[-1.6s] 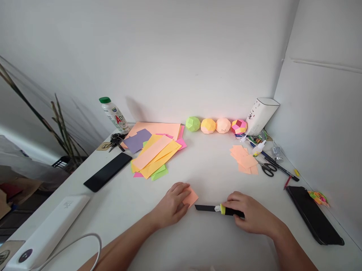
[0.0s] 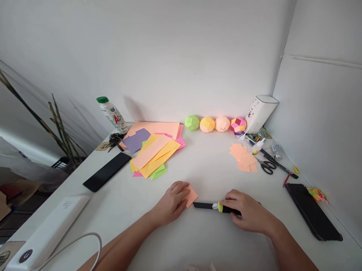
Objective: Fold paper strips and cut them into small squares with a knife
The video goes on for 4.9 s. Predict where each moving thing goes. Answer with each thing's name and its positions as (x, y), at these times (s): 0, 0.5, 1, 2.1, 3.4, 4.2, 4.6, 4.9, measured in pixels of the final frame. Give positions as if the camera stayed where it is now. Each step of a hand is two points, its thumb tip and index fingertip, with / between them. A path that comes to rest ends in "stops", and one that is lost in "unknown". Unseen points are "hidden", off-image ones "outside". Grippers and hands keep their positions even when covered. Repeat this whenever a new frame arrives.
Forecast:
black and yellow utility knife: (223, 208) (223, 208) (223, 206) (222, 213) (220, 207) (217, 200) (212, 196) (211, 195)
left hand: (185, 199)/(188, 205) (188, 203)/(187, 202) (190, 208)/(195, 193) (200, 229)/(201, 193) unknown
right hand: (237, 214)/(220, 209) (236, 213)/(218, 207) (236, 213)/(220, 207) (235, 221)/(218, 210) (227, 213)/(214, 202) (221, 205)/(210, 195) (216, 202)/(206, 192) (216, 201)/(205, 191)

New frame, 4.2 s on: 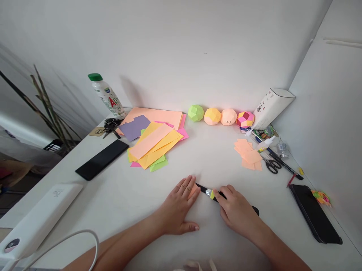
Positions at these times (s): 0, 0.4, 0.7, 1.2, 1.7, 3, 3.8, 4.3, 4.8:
black and yellow utility knife: (219, 196) (215, 193) (214, 191) (212, 189) (223, 188) (225, 206) stops
right hand: (224, 203)/(212, 191) (219, 199)/(208, 188) (218, 198)/(207, 187) (216, 195)/(207, 183) (230, 194)/(218, 182) (238, 212)/(218, 203) stops

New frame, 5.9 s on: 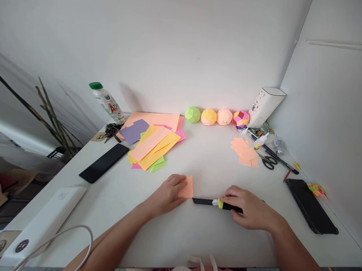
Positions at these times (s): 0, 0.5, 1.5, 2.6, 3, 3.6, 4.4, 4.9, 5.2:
black and yellow utility knife: (224, 205) (224, 204) (221, 207) (223, 212) (222, 211) (219, 203) (216, 196) (215, 195) (213, 191)
left hand: (184, 197)/(189, 185) (185, 197)/(190, 186) (186, 191)/(184, 196) (197, 234)/(201, 189) (196, 238)/(201, 190) stops
right hand: (237, 210)/(216, 201) (236, 209)/(216, 201) (233, 213)/(214, 204) (235, 219)/(220, 213) (233, 217)/(216, 206) (225, 207)/(212, 197) (222, 201)/(210, 190) (219, 198)/(208, 187) (216, 197)/(206, 186)

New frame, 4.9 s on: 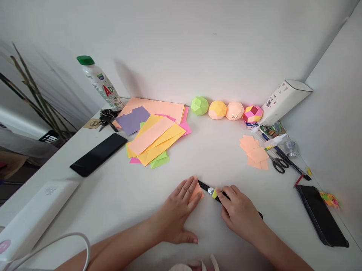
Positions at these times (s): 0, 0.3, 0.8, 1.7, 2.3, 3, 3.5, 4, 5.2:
black and yellow utility knife: (222, 198) (219, 194) (238, 196) (235, 202) (237, 202) (236, 203) stops
right hand: (226, 202)/(214, 189) (222, 201)/(212, 187) (248, 202)/(229, 192) (245, 207)/(227, 200) (246, 207)/(228, 201) (246, 210)/(229, 204) stops

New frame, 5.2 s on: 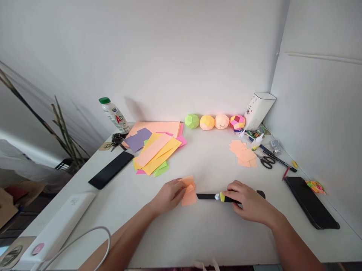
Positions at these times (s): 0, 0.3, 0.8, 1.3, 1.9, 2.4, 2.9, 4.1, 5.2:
black and yellow utility knife: (228, 198) (231, 195) (231, 189) (213, 199) (242, 176) (233, 187) (223, 198) (228, 199) (223, 210)
small peach paper square: hidden hidden hidden hidden (229, 158) (233, 159) (238, 159) stops
left hand: (184, 188)/(183, 195) (184, 192)/(184, 196) (187, 199)/(194, 190) (190, 201)/(198, 195) (179, 195)/(185, 199) (178, 190)/(182, 196) (182, 187)/(185, 193) (181, 195)/(192, 195) (190, 194)/(194, 195)
right hand: (237, 202)/(221, 198) (240, 199)/(224, 195) (236, 195)/(224, 184) (207, 189)/(199, 183) (232, 169)/(229, 164) unknown

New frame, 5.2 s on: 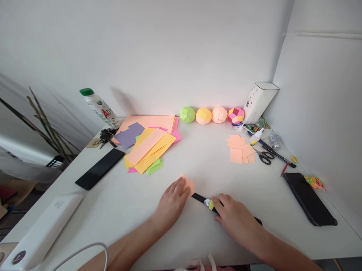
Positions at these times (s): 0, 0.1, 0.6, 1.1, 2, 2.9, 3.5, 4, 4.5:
black and yellow utility knife: (219, 209) (219, 209) (220, 207) (222, 205) (218, 200) (213, 192) (209, 191) (224, 183) (212, 188)
folded peach paper strip: (188, 186) (188, 186) (188, 186) (188, 186) (186, 186) (186, 186) (187, 187) (184, 188) (175, 186)
left hand: (185, 193)/(190, 194) (184, 193)/(189, 193) (183, 193)/(188, 193) (180, 194)/(188, 192) (182, 192)/(186, 195) (180, 193)/(183, 197) (180, 193)/(182, 199) (181, 188)/(181, 179) (182, 189)/(182, 180)
right hand: (221, 214)/(211, 202) (222, 213)/(210, 201) (224, 211)/(212, 199) (223, 209)/(213, 196) (218, 203)/(210, 192) (211, 197)/(205, 186) (207, 193)/(202, 183) (224, 186)/(216, 177) (218, 190)/(206, 184)

